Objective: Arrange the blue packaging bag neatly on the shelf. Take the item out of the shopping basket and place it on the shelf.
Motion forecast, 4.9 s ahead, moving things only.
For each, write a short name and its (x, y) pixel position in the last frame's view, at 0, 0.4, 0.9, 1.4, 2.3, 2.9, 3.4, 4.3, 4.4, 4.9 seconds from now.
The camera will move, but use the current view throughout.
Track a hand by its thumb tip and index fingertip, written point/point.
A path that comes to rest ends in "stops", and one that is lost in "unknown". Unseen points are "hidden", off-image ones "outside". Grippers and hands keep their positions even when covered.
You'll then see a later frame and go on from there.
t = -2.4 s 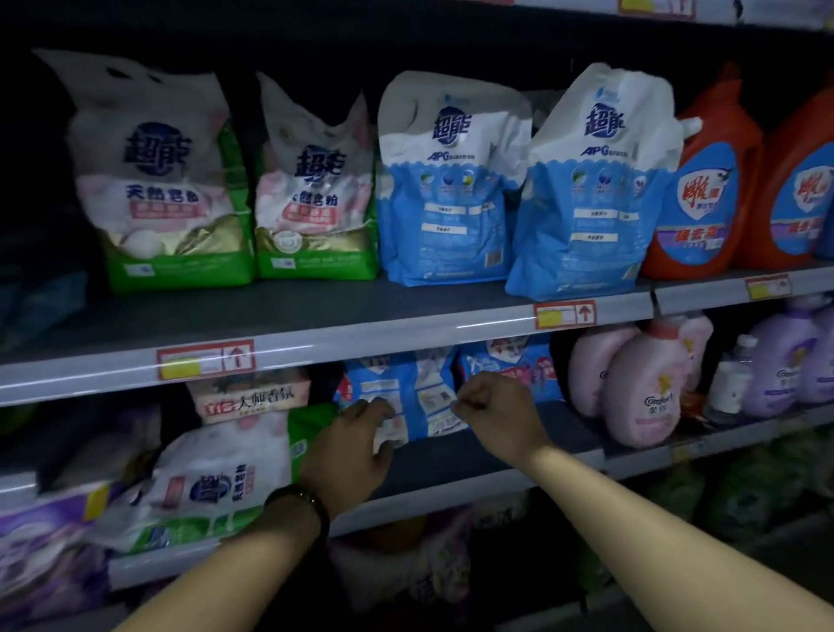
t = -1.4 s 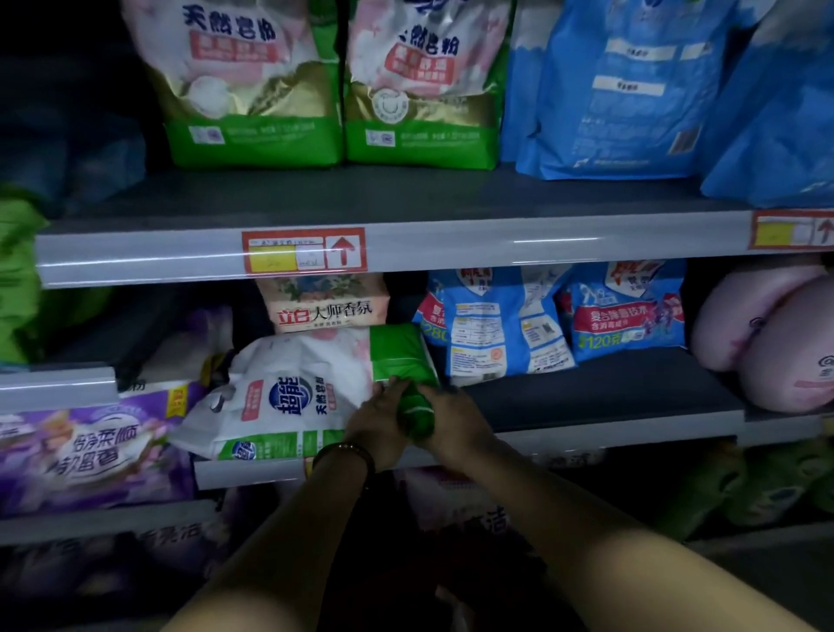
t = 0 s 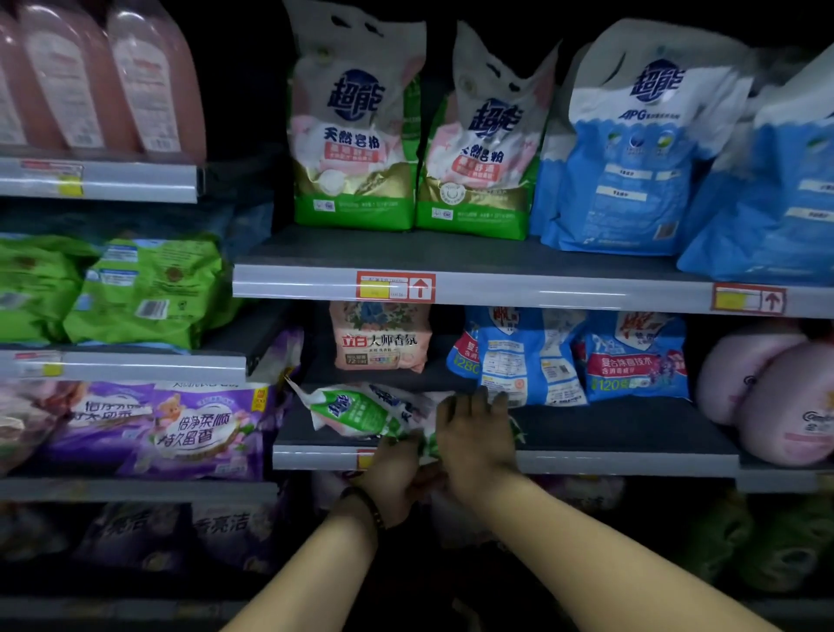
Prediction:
white and green soap powder bag: (397, 417) (408, 416) (396, 394) (402, 248) (359, 141) (359, 133) (359, 128) (359, 136) stops
left hand: (421, 437)/(433, 432) (428, 456)/(431, 459) (413, 411)/(407, 429) (385, 294)/(354, 275) (337, 146)/(276, 141) (350, 223)/(322, 165) (345, 231)/(331, 179) (414, 630)/(415, 621) outside outside
right hand: (450, 447)/(457, 400) (461, 415)/(444, 404) (459, 366)/(457, 375) (486, 238)/(495, 259) (397, 172)/(422, 177) (374, 251)/(392, 209) (391, 233)/(394, 216) (472, 613)/(476, 613) outside outside

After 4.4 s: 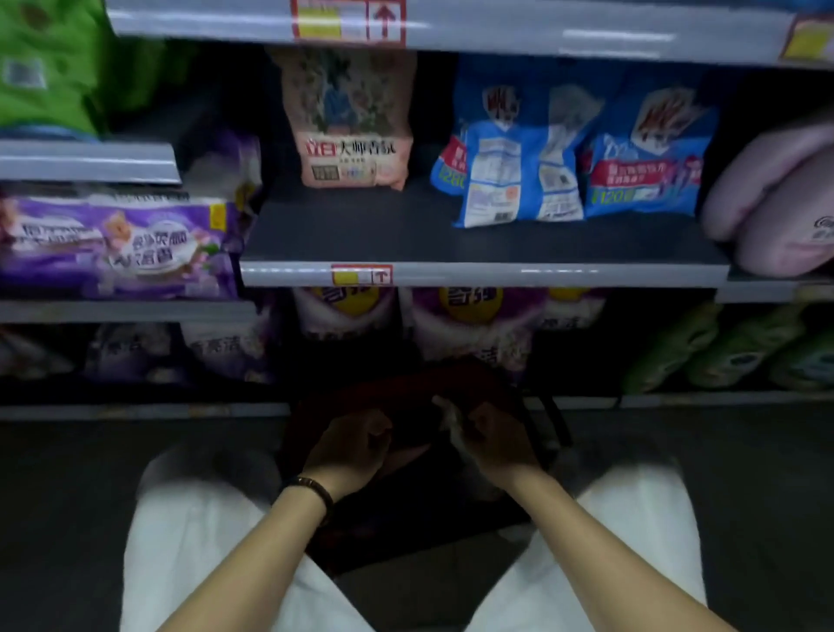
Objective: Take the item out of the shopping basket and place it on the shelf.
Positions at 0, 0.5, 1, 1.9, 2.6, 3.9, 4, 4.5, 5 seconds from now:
blue and white APG detergent pouch: (467, 450) (466, 454) (472, 444) (488, 420) (506, 302) outside outside outside outside
left hand: (389, 437)/(393, 430) (394, 468)/(409, 440) (390, 479)/(398, 472) (488, 516)/(458, 435) (520, 386)/(476, 340) outside outside (557, 34)/outside (377, 398)/(387, 388)
right hand: (461, 426)/(460, 429) (475, 481)/(485, 469) unknown

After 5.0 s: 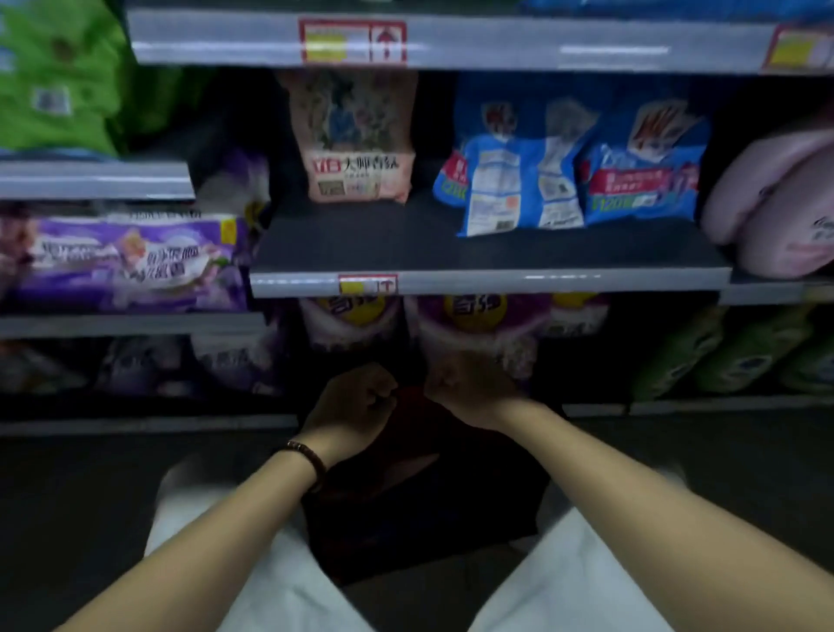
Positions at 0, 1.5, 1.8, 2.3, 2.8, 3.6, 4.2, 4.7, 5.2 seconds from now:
pink detergent bag: (397, 472) (429, 453) (448, 443) (380, 370) (379, 284) (344, 164) (348, 243) stops
blue laundry powder bag: hidden hidden hidden hidden hidden hidden (389, 489) (407, 500) (407, 492)
left hand: (384, 404)/(393, 395) (386, 518)/(369, 484) (470, 517)/(441, 451) (363, 423)/(357, 414) (363, 331)/(360, 326) (338, 233)/(321, 221) (371, 444)/(375, 440) (376, 471)/(379, 475) (371, 472)/(370, 483)
right hand: (427, 391)/(434, 399) (459, 388)/(451, 398) (475, 325)/(469, 346) (451, 321)/(450, 320) (458, 327)/(453, 327) (416, 217)/(424, 213) (418, 445)/(418, 444) (448, 491)/(443, 473) (444, 472)/(440, 465)

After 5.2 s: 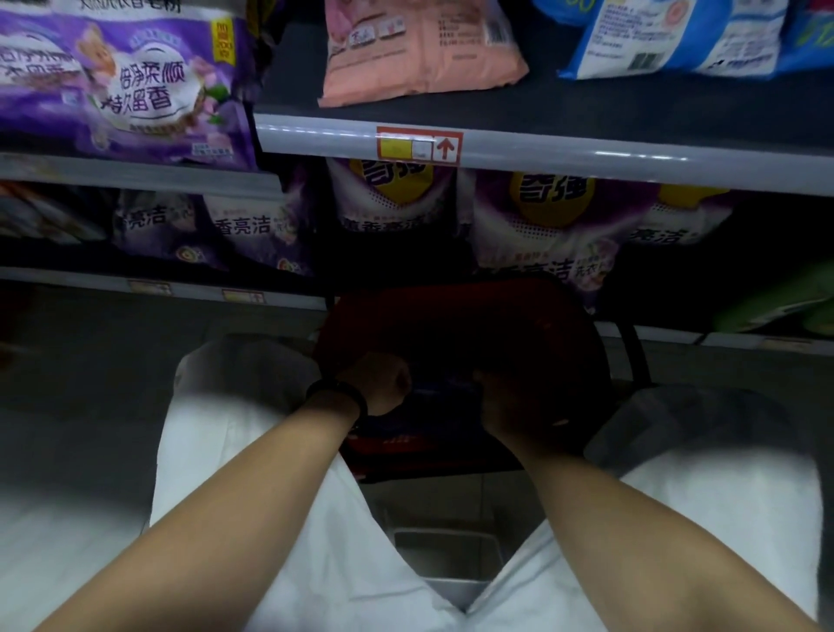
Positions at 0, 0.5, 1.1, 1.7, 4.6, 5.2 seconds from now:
blue laundry powder bag: (440, 404) (469, 369) (473, 348) (662, 86) outside outside
blue laundry powder bag: hidden (417, 450) hidden hidden (465, 370) (504, 345)
left hand: (402, 379)/(400, 389) (464, 435)/(451, 378) (484, 385)/(454, 342) (662, 187)/(616, 168) (513, 457)/(486, 385) (539, 387)/(545, 377)
right hand: (484, 388)/(479, 378) (486, 321)/(504, 344) (530, 313)/(499, 328) (712, 239)/(697, 217) (492, 351)/(498, 383) (588, 390)/(617, 375)

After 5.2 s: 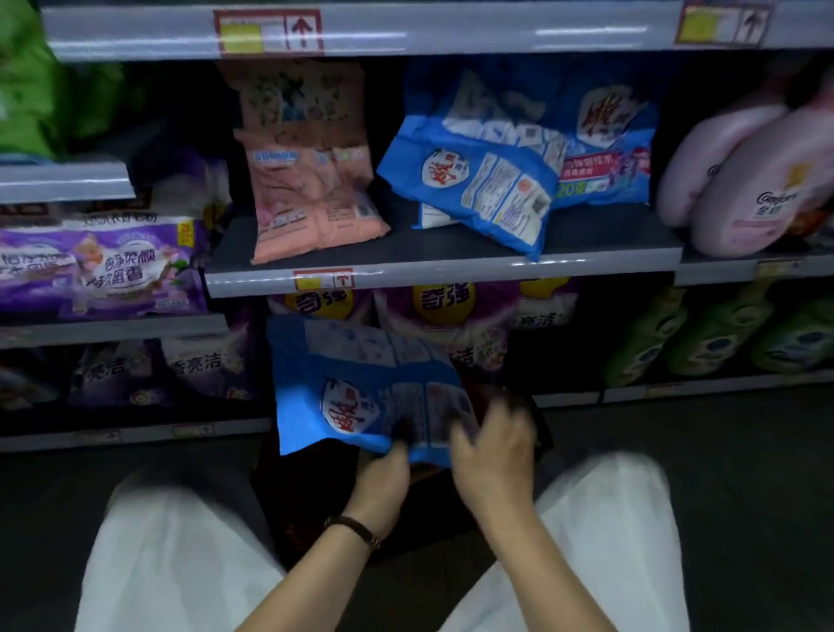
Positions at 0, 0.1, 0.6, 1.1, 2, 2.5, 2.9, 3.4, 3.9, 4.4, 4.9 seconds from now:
blue laundry powder bag: (371, 388) (388, 373) (507, 238) (581, 154) (594, 141) (636, 178) (656, 176) (624, 149) (632, 146) (627, 145) (622, 145)
left hand: (419, 427)/(427, 421) (428, 408)/(421, 400) (529, 304)/(507, 284) (552, 180)/(551, 193) (584, 203)/(597, 179) (599, 190)/(585, 153) (621, 203)/(615, 191) (598, 176)/(576, 168) (599, 176)/(589, 119) (580, 241)/(596, 206) (599, 229)/(617, 187)
right hand: (447, 418)/(476, 409) (474, 409)/(505, 402) (575, 322)/(564, 308) (598, 192)/(620, 185) (612, 205)/(634, 182) (698, 199)/(687, 185) (706, 213)/(677, 214) (671, 202)/(691, 190) (601, 212)/(644, 177) (608, 215)/(639, 173) (590, 224)/(630, 195)

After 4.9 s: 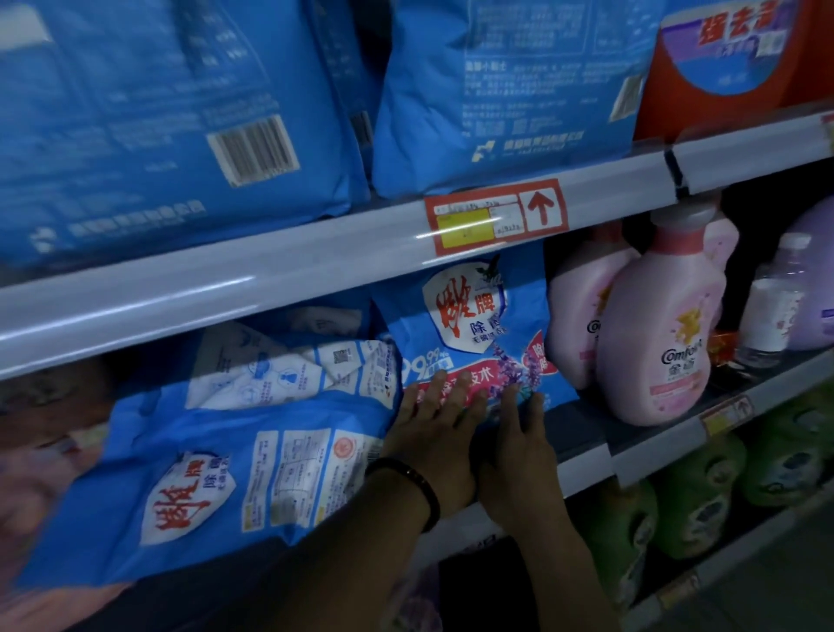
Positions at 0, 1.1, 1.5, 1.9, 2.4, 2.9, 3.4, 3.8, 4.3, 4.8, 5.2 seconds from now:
blue laundry powder bag: (235, 450) (231, 448) (163, 470) outside outside outside stops
blue laundry powder bag: hidden (293, 328) (293, 328) (293, 328) (293, 328) (281, 403) (290, 399) (300, 411) (313, 401) (270, 449) (291, 445)
left hand: (484, 456)/(487, 386) (251, 468)/(258, 481) (225, 453)/(223, 452) outside outside (186, 506)/(198, 505) (218, 472)/(240, 447) (175, 508)/(229, 443) (159, 422)/(192, 416) (150, 419)/(241, 420) (193, 499)/(195, 427)
right hand: (473, 443)/(510, 387) (325, 500)/(377, 425) (275, 501)/(296, 438) (186, 537)/(229, 443) outside/(129, 508) (221, 543)/(235, 464) (214, 527)/(250, 428) (218, 528)/(286, 408) (260, 479)/(300, 398) (226, 551)/(268, 429) (323, 522)/(294, 452)

